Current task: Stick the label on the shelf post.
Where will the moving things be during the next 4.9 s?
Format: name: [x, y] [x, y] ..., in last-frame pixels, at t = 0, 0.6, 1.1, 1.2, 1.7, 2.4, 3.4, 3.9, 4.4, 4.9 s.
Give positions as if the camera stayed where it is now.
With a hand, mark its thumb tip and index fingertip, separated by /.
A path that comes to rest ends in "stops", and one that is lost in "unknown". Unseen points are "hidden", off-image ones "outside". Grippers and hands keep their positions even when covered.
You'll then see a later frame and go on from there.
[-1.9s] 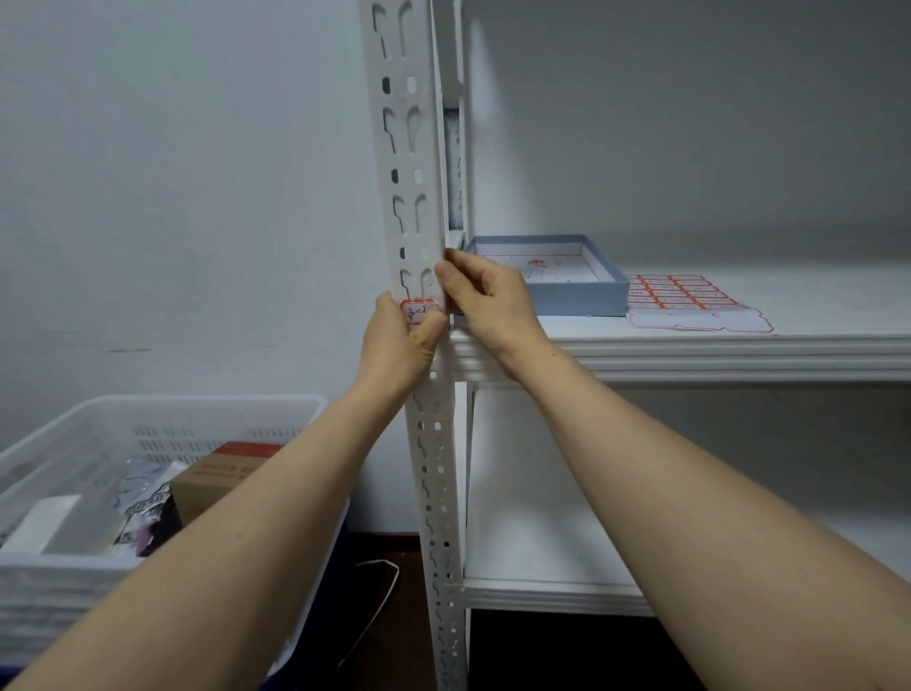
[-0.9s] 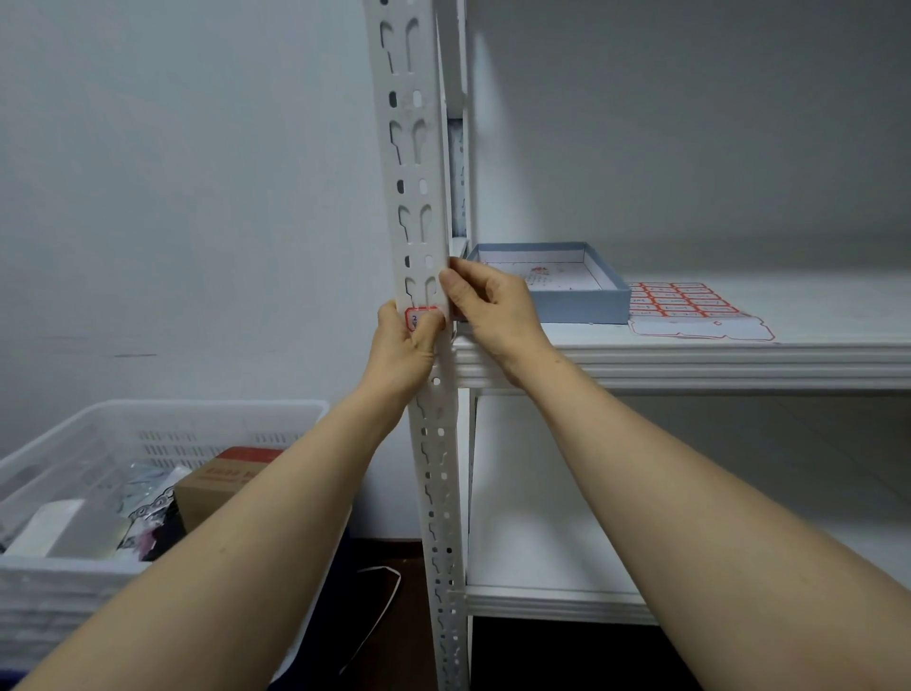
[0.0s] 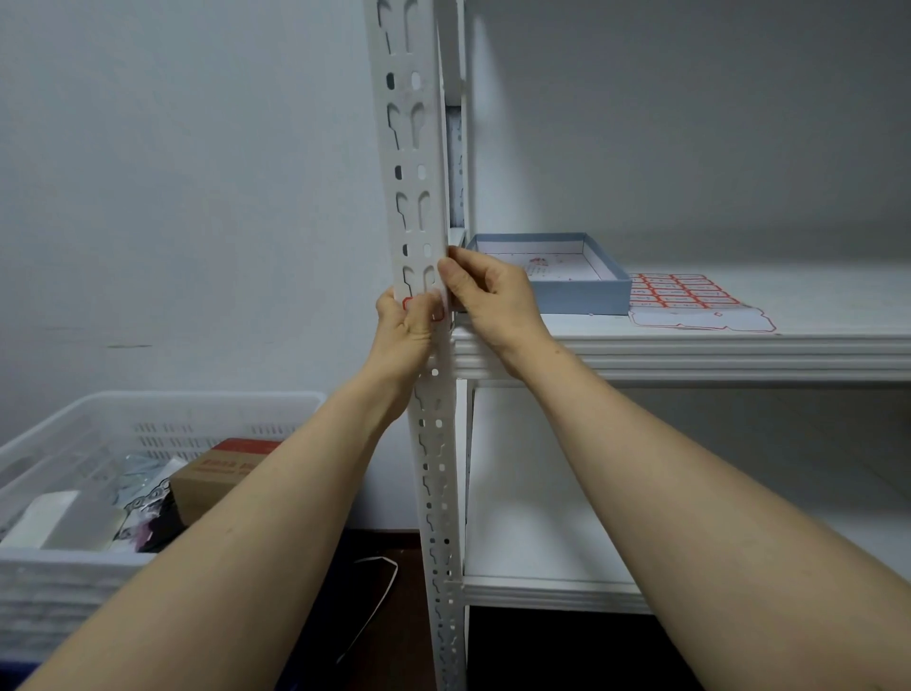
left hand: [430, 294]/[422, 292] [429, 297]/[412, 287] [430, 295]/[411, 287] [428, 299]/[409, 290] [430, 303]/[414, 291] [402, 243]/[431, 259] [409, 247]/[425, 266] [409, 249]/[417, 277] [405, 248]/[419, 248] [408, 247]/[421, 255]
right hand: [440, 262]/[435, 251] [441, 262]/[435, 250] [443, 262]/[437, 252] [442, 263]/[436, 252] [442, 263]/[436, 253] [456, 302]/[464, 286] [451, 303]/[459, 311] [456, 303]/[461, 313] [477, 288]/[480, 293] [443, 317]/[441, 307]

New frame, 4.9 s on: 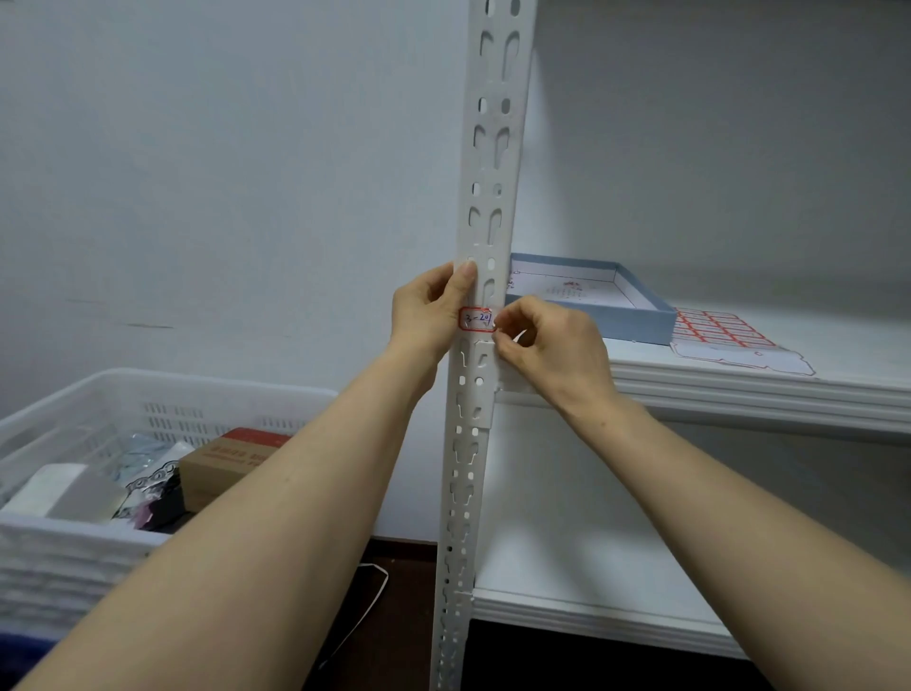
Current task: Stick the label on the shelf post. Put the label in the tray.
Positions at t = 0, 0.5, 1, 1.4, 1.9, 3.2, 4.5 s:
small red and white label scrap: hidden hidden [494, 336] [562, 295] [649, 268] [629, 246] hidden
left hand: [473, 259]/[485, 268] [474, 258]/[486, 271] [474, 259]/[482, 274] [516, 266]/[520, 239] [647, 274]/[649, 257] [622, 252]/[631, 249] [580, 257]/[581, 256]
right hand: [497, 329]/[495, 319] [498, 321]/[502, 311] [497, 338]/[506, 333] [562, 298]/[578, 306] [641, 268]/[664, 284] [632, 247]/[624, 247] [612, 267]/[609, 250]

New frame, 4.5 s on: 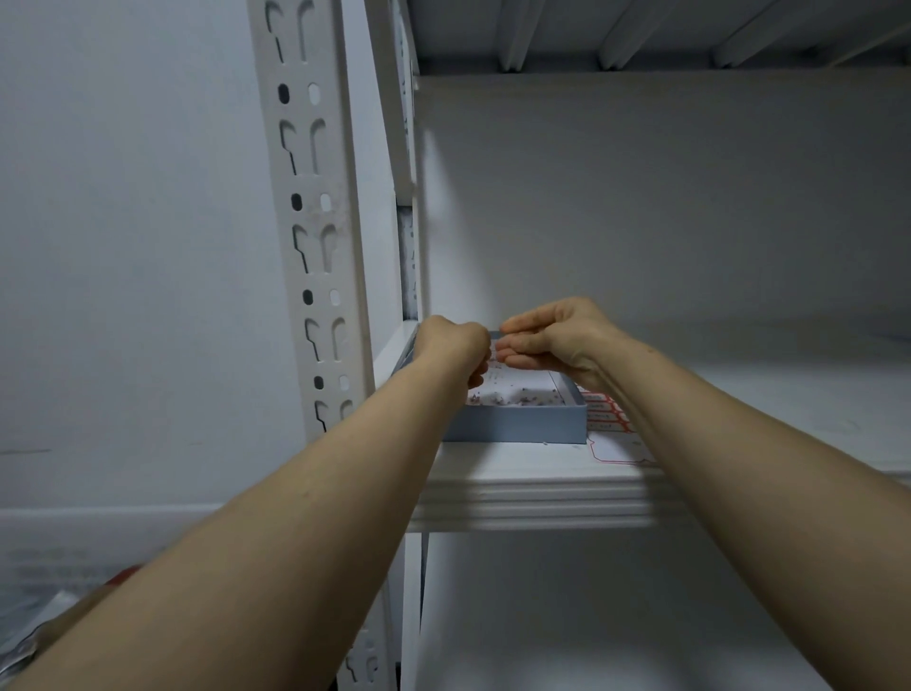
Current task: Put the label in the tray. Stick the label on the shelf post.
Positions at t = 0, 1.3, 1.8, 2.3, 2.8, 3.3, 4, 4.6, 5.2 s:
left hand: [476, 345]/[478, 343] [467, 349]/[470, 347] [402, 368]/[403, 323] [349, 429]/[325, 400] [349, 434]/[351, 410] [336, 437]/[359, 418] [345, 433]/[359, 406] stops
right hand: [513, 354]/[505, 336] [517, 350]/[498, 341] [419, 324]/[398, 331] [358, 374]/[342, 359] [356, 376]/[353, 355] [355, 373]/[357, 351] stops

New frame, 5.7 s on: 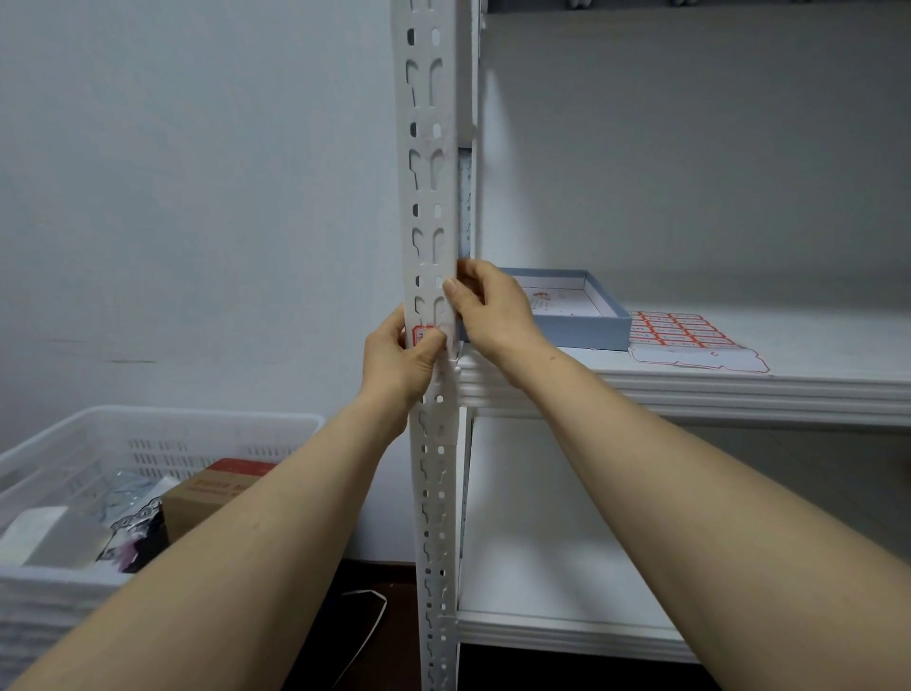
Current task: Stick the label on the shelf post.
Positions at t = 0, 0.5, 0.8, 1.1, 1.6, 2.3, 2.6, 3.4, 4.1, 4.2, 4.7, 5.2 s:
small red and white label scrap: hidden hidden hidden hidden hidden hidden hidden hidden [428, 332] [428, 332] [429, 330] [479, 301]
left hand: [439, 327]/[442, 301] [443, 326]/[442, 305] [440, 327]/[432, 329] [444, 327]/[428, 332] [439, 334]/[445, 323] [446, 329]/[427, 336] [442, 332]/[421, 338] [443, 323]/[438, 341] [431, 329]/[420, 336] [443, 327]/[427, 339] [432, 327]/[434, 354] [472, 294]/[484, 326]
right hand: [448, 278]/[450, 262] [447, 278]/[451, 262] [448, 278]/[451, 262] [447, 278]/[450, 262] [459, 288]/[463, 267] [448, 304]/[437, 291] [450, 304]/[437, 294] [450, 304]/[440, 289] [450, 304]/[442, 292] [450, 304]/[449, 290] [451, 309]/[447, 296] [495, 303]/[480, 289]

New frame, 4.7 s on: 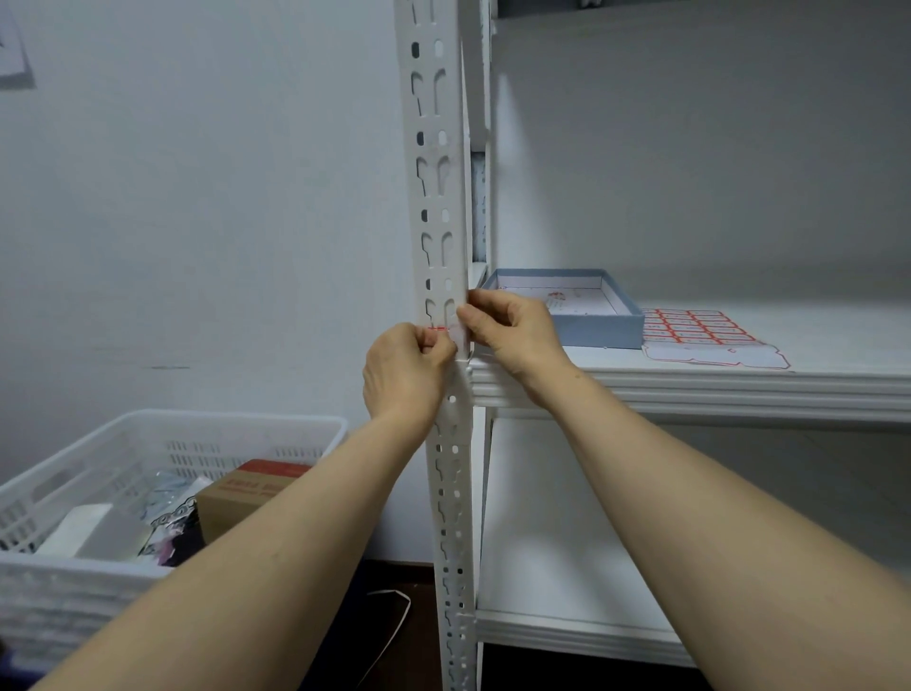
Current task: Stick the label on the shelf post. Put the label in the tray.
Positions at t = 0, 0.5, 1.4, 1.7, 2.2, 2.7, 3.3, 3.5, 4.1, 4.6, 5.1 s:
small red and white label scrap: [440, 332] [487, 303] [595, 255] hidden hidden hidden hidden hidden hidden hidden hidden
left hand: [443, 329]/[445, 355] [480, 295]/[491, 327] [581, 247]/[597, 269] [563, 237]/[572, 253] [553, 257]/[560, 271] [549, 256]/[560, 267] [397, 293]/[384, 274] [411, 311]/[455, 313] [417, 225]/[454, 254] [417, 236]/[461, 266] [420, 237]/[463, 265]
right hand: [461, 311]/[458, 299] [504, 304]/[490, 290] [612, 245]/[604, 267] [602, 245]/[612, 267] [587, 286]/[579, 279] [569, 271]/[574, 278] [451, 271]/[444, 262] [446, 334]/[431, 267] [443, 320]/[451, 323] stops

